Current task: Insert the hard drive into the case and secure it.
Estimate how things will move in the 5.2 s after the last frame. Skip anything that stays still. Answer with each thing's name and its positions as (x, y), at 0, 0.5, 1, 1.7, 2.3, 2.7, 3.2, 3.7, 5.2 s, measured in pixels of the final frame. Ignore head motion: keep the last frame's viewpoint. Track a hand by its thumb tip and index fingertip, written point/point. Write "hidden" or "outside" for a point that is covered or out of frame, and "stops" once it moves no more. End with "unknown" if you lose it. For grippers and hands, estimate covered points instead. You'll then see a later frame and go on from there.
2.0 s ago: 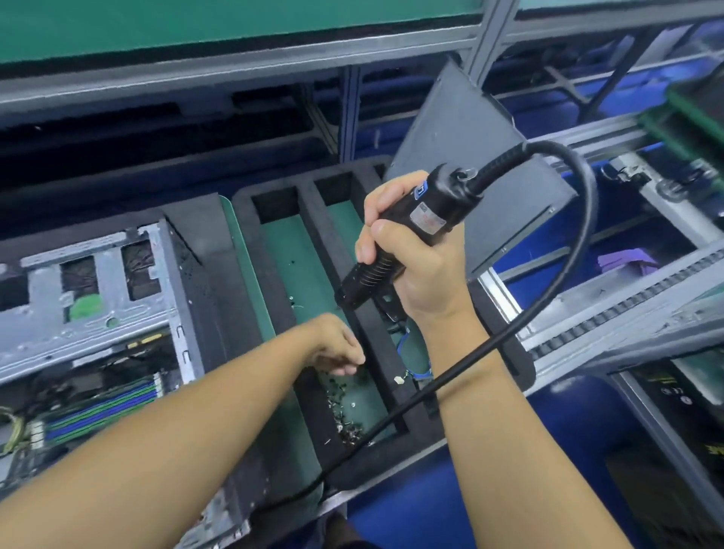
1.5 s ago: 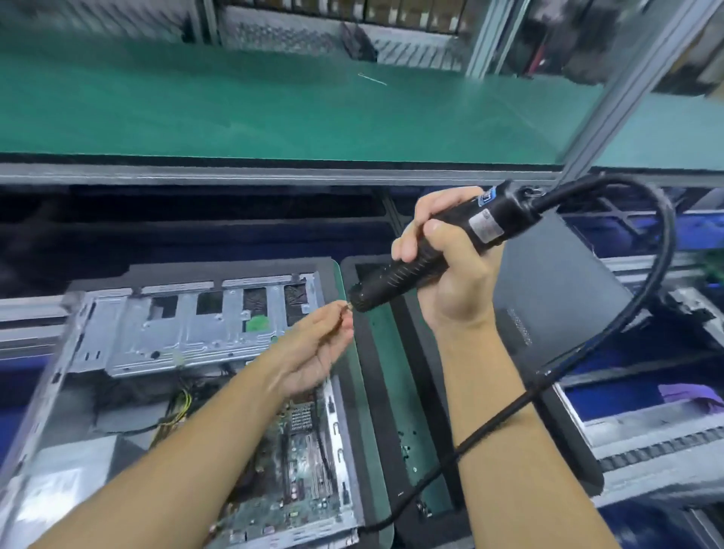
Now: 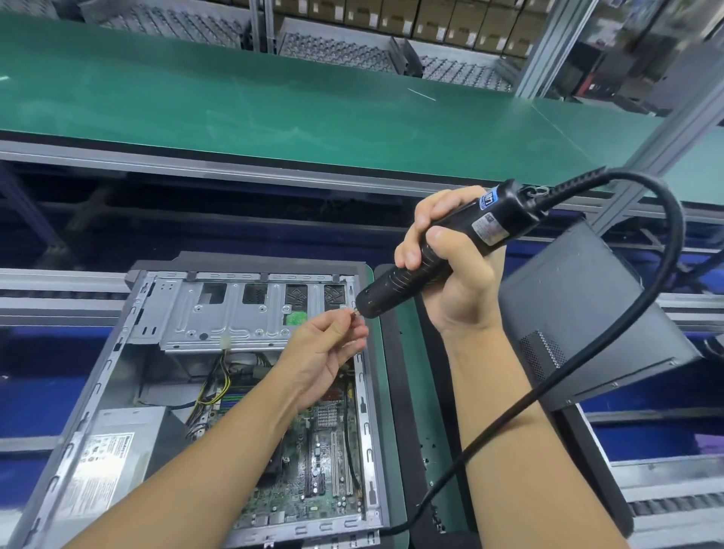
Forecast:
black corded electric screwdriver: (449, 247) (395, 224) (380, 225) (354, 229) (350, 229) (344, 231) (346, 230) (349, 234) (336, 399)
left hand: (350, 313)/(363, 313) (295, 336)/(310, 389) (315, 331)/(287, 356) (315, 331)/(291, 351) (314, 333)/(296, 351) (314, 333)/(296, 352) (314, 333)/(294, 352) (310, 349)/(291, 353) (313, 332)/(358, 376)
right hand: (421, 233)/(430, 216) (373, 222)/(379, 210) (363, 226)/(365, 214) (341, 234)/(339, 226) (341, 235)/(339, 224) (335, 235)/(333, 229) (336, 231)/(334, 222) (345, 235)/(347, 218) (311, 340)/(314, 319)

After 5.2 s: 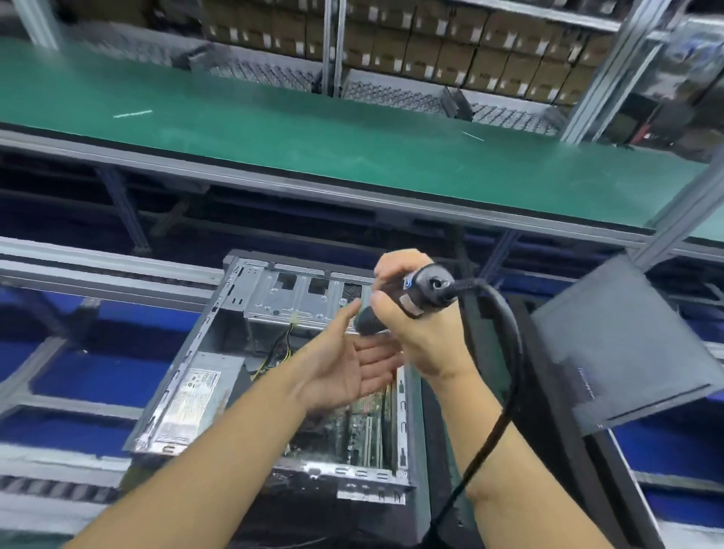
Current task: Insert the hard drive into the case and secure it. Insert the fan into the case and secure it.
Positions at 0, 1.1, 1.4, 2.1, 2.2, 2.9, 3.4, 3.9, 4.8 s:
black corded electric screwdriver: (403, 300) (224, 476) outside outside outside outside hidden hidden hidden
left hand: (370, 303)/(402, 343) (234, 372)/(269, 374) outside/(17, 489) outside outside (47, 462)/(58, 466) (289, 348)/(292, 356) (435, 378)/(444, 385) (518, 447)/(523, 458)
right hand: (375, 294)/(379, 278) (203, 456)/(228, 413) outside outside outside (46, 536)/(49, 533) (306, 389)/(298, 389) (408, 425)/(395, 404) (534, 473)/(523, 463)

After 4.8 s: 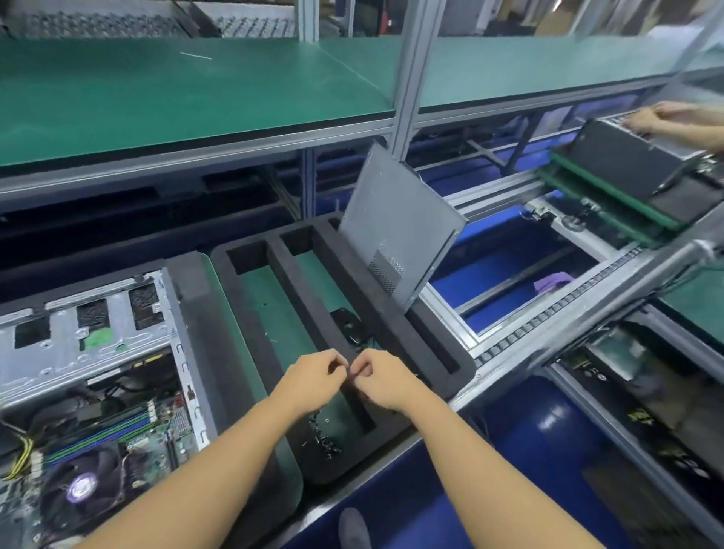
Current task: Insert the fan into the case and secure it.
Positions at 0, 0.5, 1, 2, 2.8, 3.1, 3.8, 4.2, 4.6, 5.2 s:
black case fan: (389, 390) (386, 389) (337, 321) outside outside outside outside outside outside outside
left hand: (340, 366)/(348, 371) (335, 372)/(342, 365) (282, 325)/(285, 313) outside outside outside outside/(22, 526) outside outside outside
right hand: (362, 376)/(353, 373) (397, 387)/(394, 377) (341, 303)/(340, 307) outside outside outside outside/(79, 523) (94, 540)/(70, 536) (126, 474)/(115, 477) (125, 457)/(106, 479)

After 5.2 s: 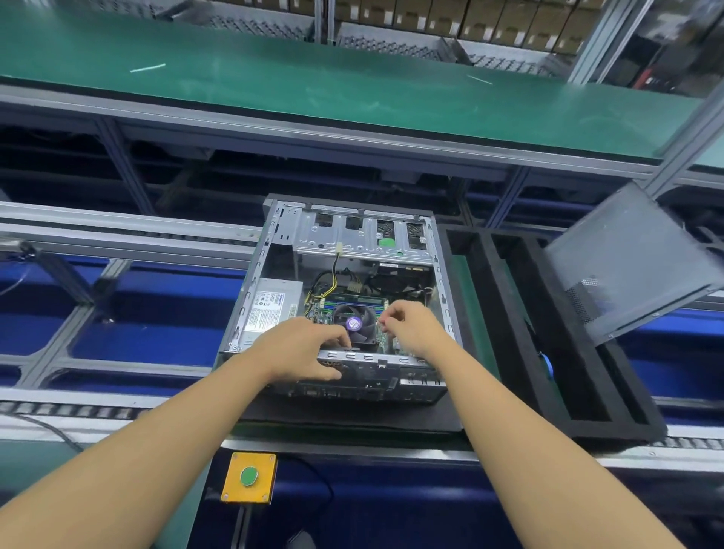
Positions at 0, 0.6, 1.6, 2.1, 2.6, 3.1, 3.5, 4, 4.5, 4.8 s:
black corded electric screwdriver: hidden outside outside outside outside (104, 535) (92, 517) (241, 379) (565, 333) (583, 352)
left hand: (341, 373)/(349, 344) (342, 370)/(341, 352) (343, 372)/(336, 354) (325, 338)/(324, 300) (82, 389)/(114, 395) (33, 520)/(36, 508) (72, 507)/(82, 503) (241, 345)/(244, 323) (505, 313)/(517, 316) (492, 344)/(503, 340)
right hand: (391, 319)/(381, 324) (358, 367)/(354, 350) (357, 367)/(357, 351) (350, 338)/(360, 311) (139, 382)/(132, 403) outside/(150, 501) (108, 548)/(124, 515) (233, 399)/(229, 352) (523, 352)/(522, 332) (554, 361)/(551, 346)

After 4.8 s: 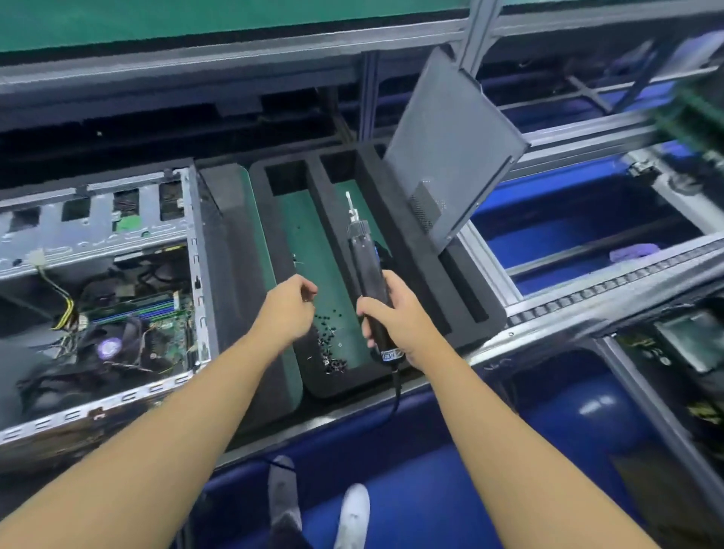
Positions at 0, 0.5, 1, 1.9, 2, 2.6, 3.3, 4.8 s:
black corded electric screwdriver: (373, 290) (373, 305) (376, 304) (375, 312) (373, 311) (360, 318) (355, 351) (335, 355)
small screw: hidden hidden hidden hidden hidden hidden (293, 264) (267, 261)
left hand: (305, 302)/(316, 293) (316, 321)/(320, 325) (325, 326)/(327, 329) (333, 320)/(330, 326) (343, 310)/(338, 316) (291, 259)/(300, 257) (292, 265)/(304, 263) (270, 263)/(280, 258)
right hand: (355, 306)/(362, 284) (361, 325)/(364, 308) (362, 324)/(365, 302) (364, 329)/(370, 300) (365, 330)/(364, 312) (351, 337)/(348, 311) (348, 364)/(346, 346) (330, 364)/(324, 343)

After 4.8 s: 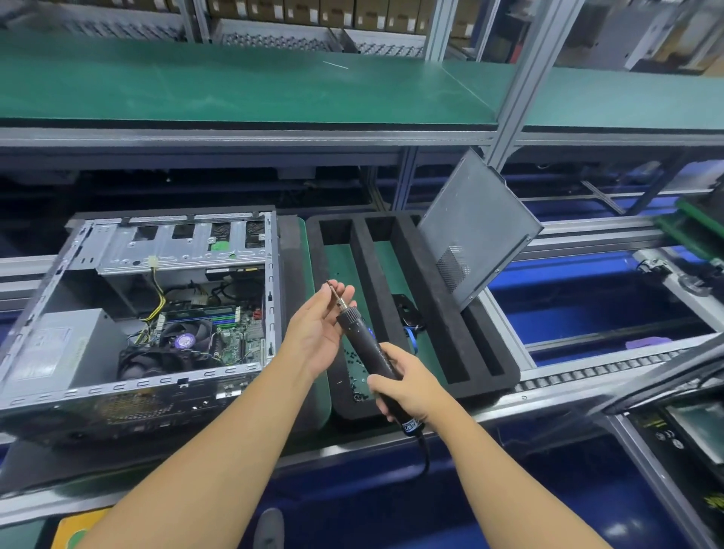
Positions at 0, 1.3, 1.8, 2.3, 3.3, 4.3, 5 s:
black corded electric screwdriver: (377, 366) (238, 347) (236, 351) (201, 384) (211, 441) (214, 465) (216, 458)
black case fan: (150, 364) (143, 368) (132, 370) (138, 366) stops
left hand: (332, 289)/(340, 286) (163, 375)/(171, 377) (150, 389)/(168, 380) (168, 393)/(169, 370) (152, 398)/(168, 373) (170, 387)/(181, 363) (166, 387)/(158, 374)
right hand: (368, 378)/(364, 360) (218, 360)/(220, 336) (208, 365)/(229, 341) (179, 398)/(183, 374) (187, 462)/(193, 444) (190, 485)/(202, 473) (191, 481)/(210, 465)

